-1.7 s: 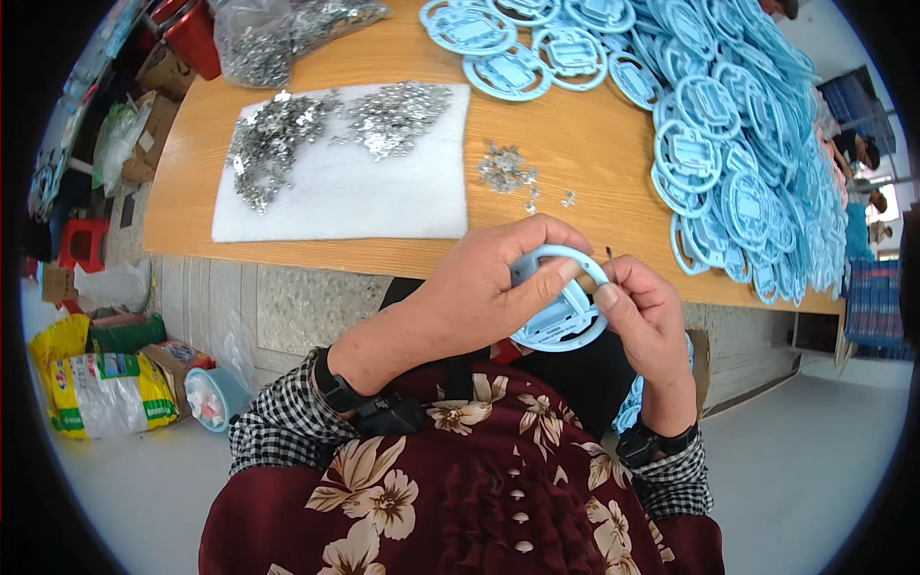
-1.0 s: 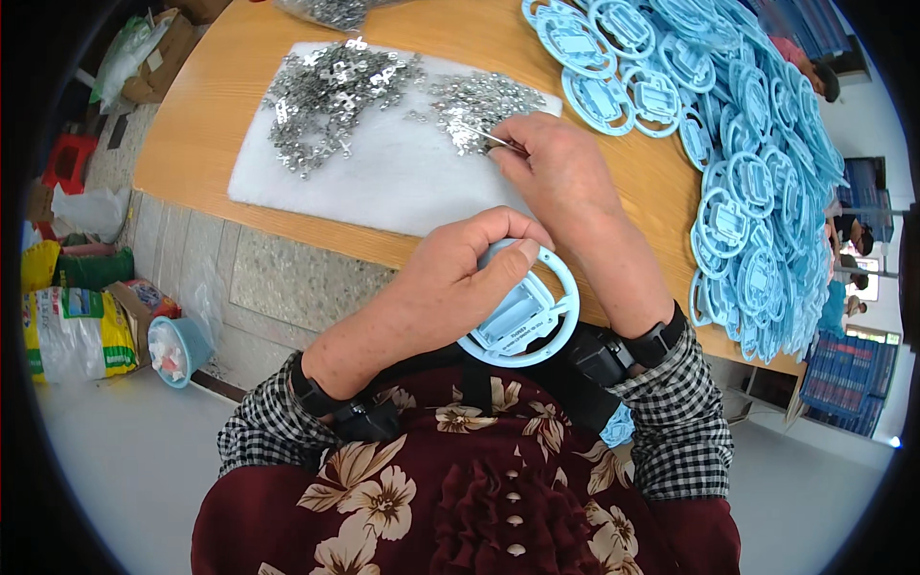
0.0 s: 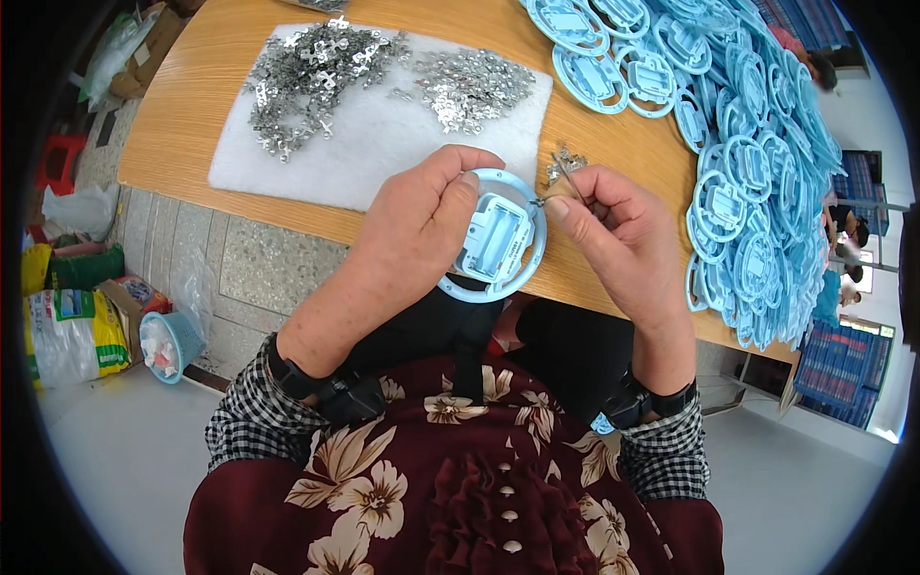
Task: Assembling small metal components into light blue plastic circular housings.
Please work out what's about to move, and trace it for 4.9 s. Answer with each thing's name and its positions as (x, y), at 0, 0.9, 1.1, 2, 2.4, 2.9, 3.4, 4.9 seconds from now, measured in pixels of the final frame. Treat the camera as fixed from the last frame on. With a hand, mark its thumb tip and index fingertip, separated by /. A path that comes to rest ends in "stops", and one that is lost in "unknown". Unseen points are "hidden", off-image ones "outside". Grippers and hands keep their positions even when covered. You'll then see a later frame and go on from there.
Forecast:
light blue circular plastic housing: (492, 237) (492, 239) (491, 239) (494, 241) (541, 178) (549, 177) (516, 222) (541, 307)
small thin metal screwdriver: (568, 178) (535, 209) (516, 232) (581, 197) (558, 189) (572, 172) (574, 188) (650, 237)
left hand: (474, 178)/(494, 173) (468, 181)/(490, 169) (468, 180)/(490, 169) (469, 176)/(497, 166) (531, 116)/(554, 92) (540, 113)/(561, 97) (552, 163)/(546, 156) (588, 265)/(578, 252)
right hand: (553, 206)/(559, 203) (540, 230)/(540, 204) (541, 246)/(531, 214) (582, 223)/(585, 195) (572, 226)/(579, 160) (572, 204)/(568, 157) (596, 219)/(566, 177) (627, 261)/(624, 264)

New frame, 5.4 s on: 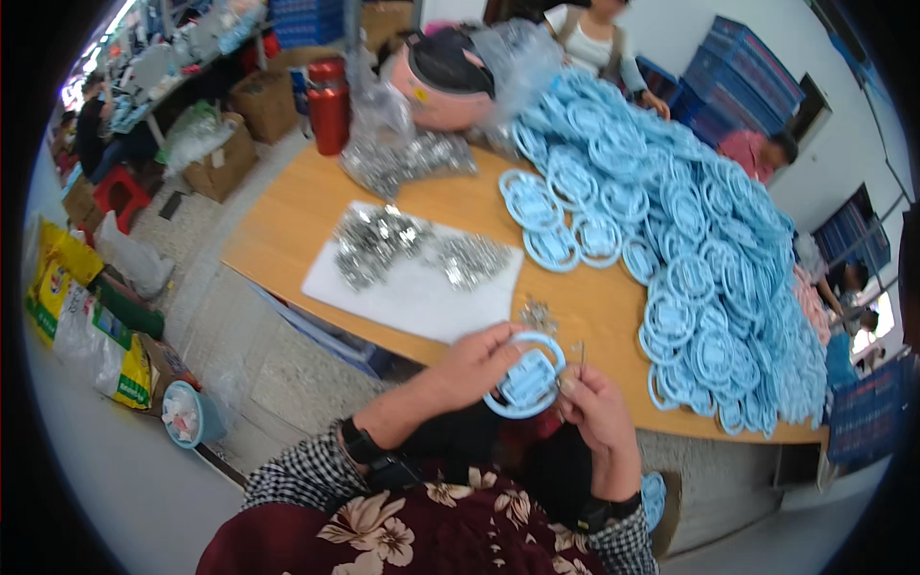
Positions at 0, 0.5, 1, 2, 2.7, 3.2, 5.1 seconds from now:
light blue circular plastic housing: (525, 375) (500, 352) (503, 356) hidden (504, 355) (504, 358) (547, 382)
small thin metal screwdriver: (582, 358) (570, 318) (537, 316) (539, 336) (524, 342) (524, 342) (584, 343)
left hand: (522, 346)/(535, 336) (492, 316)/(503, 326) (498, 320)/(506, 325) unknown
right hand: (563, 379)/(562, 390) (548, 338)/(546, 342) (522, 338)/(532, 335) (545, 354)/(541, 339) (540, 354)/(532, 339) (542, 351)/(532, 337) (585, 357)/(564, 363)

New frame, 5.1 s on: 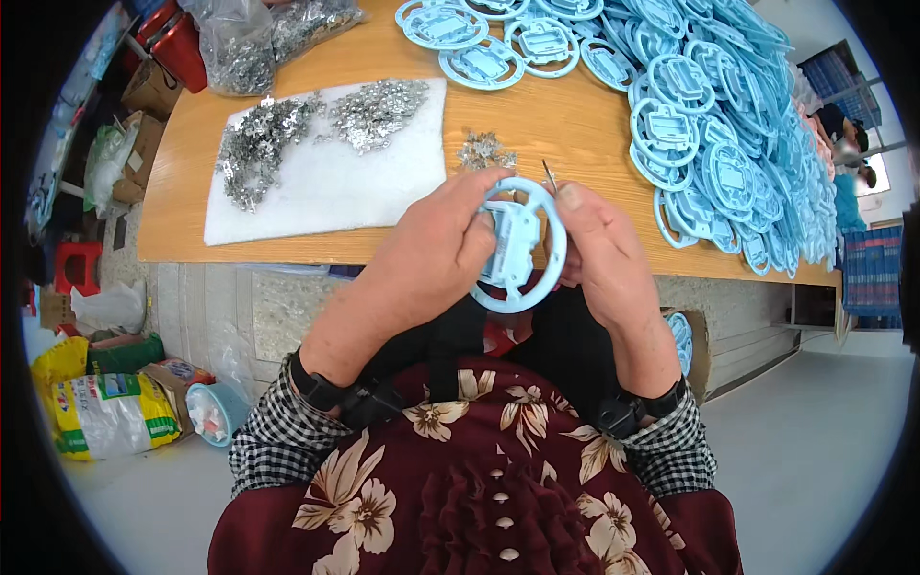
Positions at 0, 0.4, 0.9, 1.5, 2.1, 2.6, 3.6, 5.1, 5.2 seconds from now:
light blue circular plastic housing: (513, 244) (451, 204) (458, 213) (423, 213) (403, 217) (432, 245) (474, 254) (468, 246) (468, 247)
small thin metal screwdriver: (551, 177) (518, 194) (529, 177) (636, 173) (550, 181) (521, 183) (549, 178) (484, 210) (488, 211)
left hand: (479, 211)/(503, 169) (463, 184)/(499, 162) (449, 188)/(501, 177) (394, 174)/(479, 185) (364, 199)/(397, 157) (410, 230)/(426, 186) (496, 204)/(494, 207) (452, 183)/(476, 185) (452, 183)/(476, 185)
right hand: (557, 197)/(530, 211) (527, 213)/(526, 196) (493, 198)/(510, 166) (614, 188)/(593, 181) (536, 189)/(540, 174) (523, 195)/(525, 181) (517, 199)/(524, 184) (496, 225)/(496, 210) (497, 226)/(496, 207)

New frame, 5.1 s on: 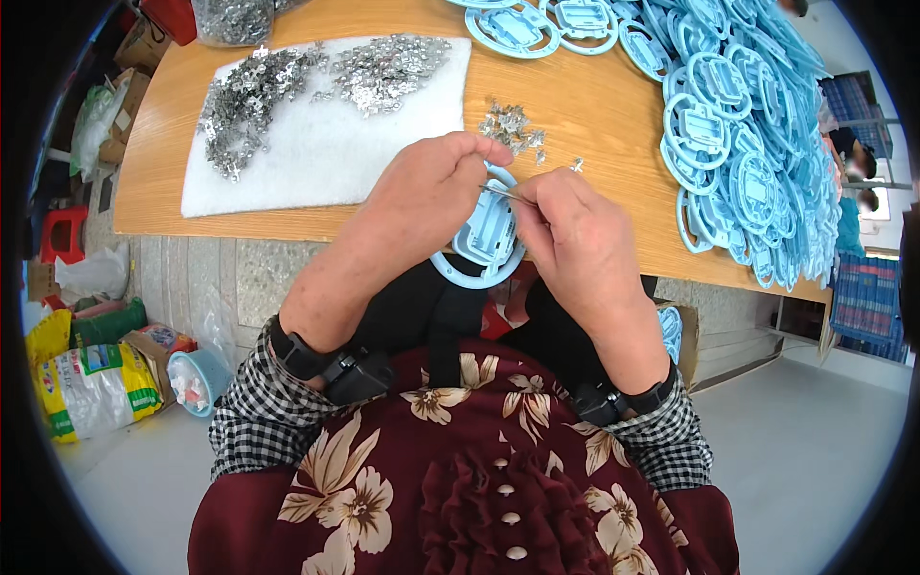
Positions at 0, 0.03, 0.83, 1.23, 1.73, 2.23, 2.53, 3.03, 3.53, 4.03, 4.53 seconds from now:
light blue circular plastic housing: (483, 230) (483, 231) (522, 248) (534, 262) (506, 237) (501, 217) (506, 214) (538, 203) (529, 233) (538, 234) (572, 243)
small thin metal screwdriver: (507, 194) (511, 195) (627, 192) (623, 191) (593, 193) (605, 198) (613, 196) (634, 208) (620, 216) (624, 213) (661, 229)
left hand: (472, 159)/(497, 163) (472, 159)/(497, 163) (516, 200)/(540, 175) (523, 225)/(542, 177) (524, 181)/(553, 210) (497, 177)/(560, 213) (507, 170)/(569, 215) (542, 191)/(534, 167) (548, 215)/(532, 197) (557, 219)/(539, 164) (553, 212)/(539, 172)
right hand: (519, 212)/(522, 195) (521, 213)/(522, 192) (586, 206)/(565, 211) (584, 202)/(561, 218) (539, 218)/(539, 187) (559, 215)/(538, 218) (571, 210)/(552, 226) (600, 212)/(573, 208) (582, 225)/(560, 216) (587, 221)/(566, 227) (617, 235)/(598, 224)

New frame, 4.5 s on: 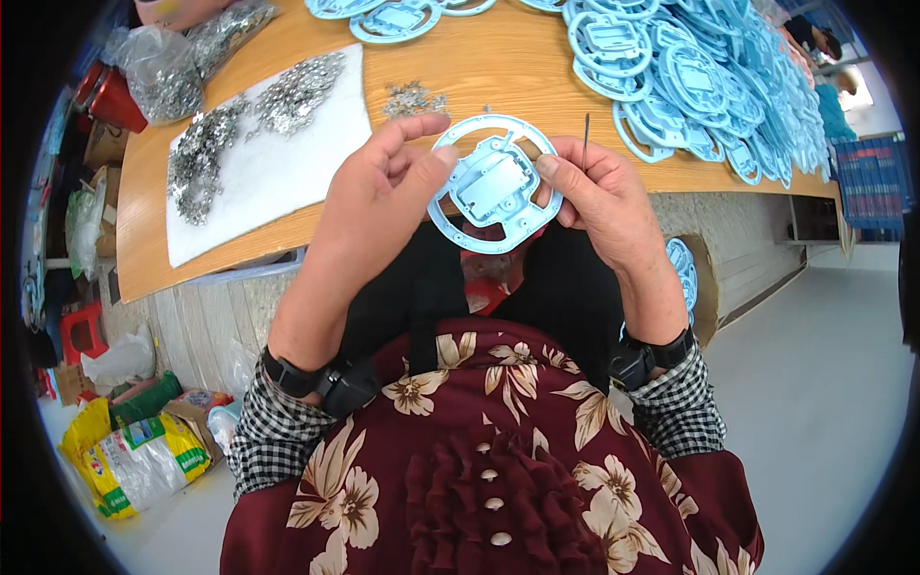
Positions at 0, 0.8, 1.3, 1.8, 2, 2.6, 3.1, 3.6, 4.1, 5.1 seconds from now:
light blue circular plastic housing: (494, 184) (586, 230) hidden hidden hidden hidden hidden hidden hidden hidden
small thin metal screwdriver: (585, 141) (669, 211) (737, 281) (599, 214) (593, 211) (561, 98) (568, 112) (567, 130) (423, 106) (225, 118)
light blue circular plastic housing: (342, 6) (342, 6) (342, 6) (342, 6) outside (456, 134) (468, 142) (478, 160) (446, 207) (284, 245)
left hand: (454, 158)/(443, 130) (544, 158)/(537, 153) (531, 184)/(525, 166) (328, 24)/outside (333, 21)/outside (402, 130)/(440, 131) (414, 145)/(443, 134) (431, 146)/(457, 139) (421, 172)/(438, 164) (262, 196)/(284, 195)
right hand: (536, 160)/(522, 159) (633, 218)/(612, 215) (718, 277)/(709, 278) (585, 216)/(584, 203) (572, 209)/(571, 195) (526, 105)/(505, 119) (532, 121)/(515, 140) (534, 145)/(522, 172) (489, 177)/(489, 191) (238, 139)/(220, 115)

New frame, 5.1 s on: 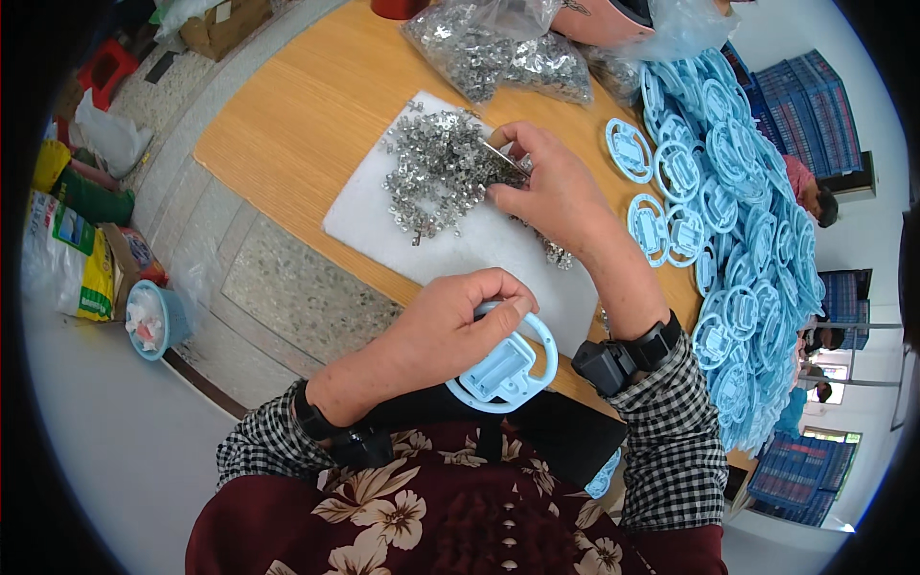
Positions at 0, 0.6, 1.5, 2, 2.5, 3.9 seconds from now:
small thin metal screwdriver: (505, 157) (533, 132) (679, 311) (684, 328) (653, 351) (709, 363)
light blue circular plastic housing: (502, 356) (502, 357) (501, 359) (555, 405) (584, 418) (609, 406)
bunch of small metal components: (486, 165) (518, 158) (674, 318) (660, 328) stops
left hand: (523, 309)/(527, 315) (523, 308)/(523, 314) (507, 296)/(506, 306) (571, 355)/(564, 360) (606, 374)/(594, 380) (648, 363)/(637, 367)
right hand: (499, 192)/(499, 143) (502, 168)/(507, 146) (671, 319)/(678, 307) (665, 337)/(668, 328) (642, 354)/(653, 347) (695, 354)/(686, 331)

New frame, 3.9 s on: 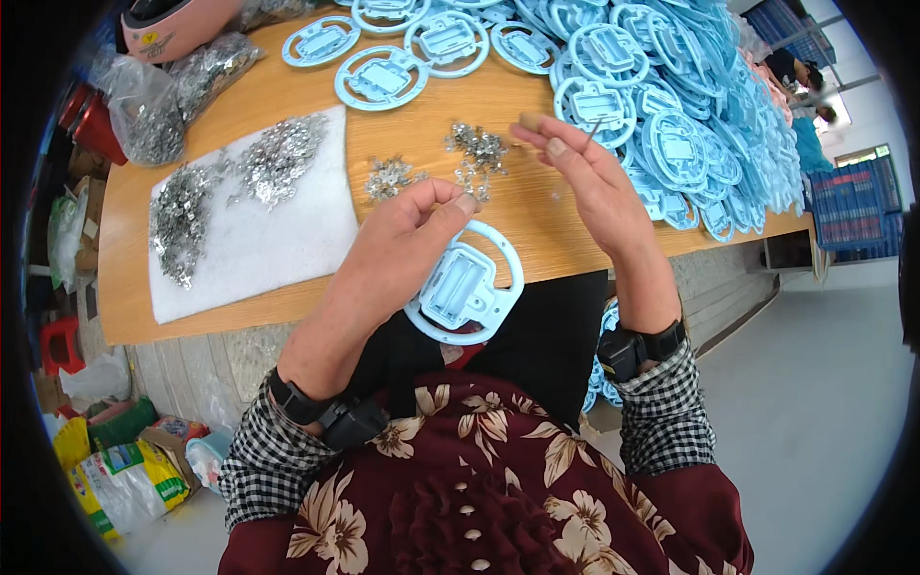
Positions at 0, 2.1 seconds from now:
small thin metal screwdriver: (591, 137) (512, 248)
left hand: (469, 201)/(469, 214) (460, 234)/(469, 222)
right hand: (549, 141)/(528, 126) (525, 267)/(515, 244)

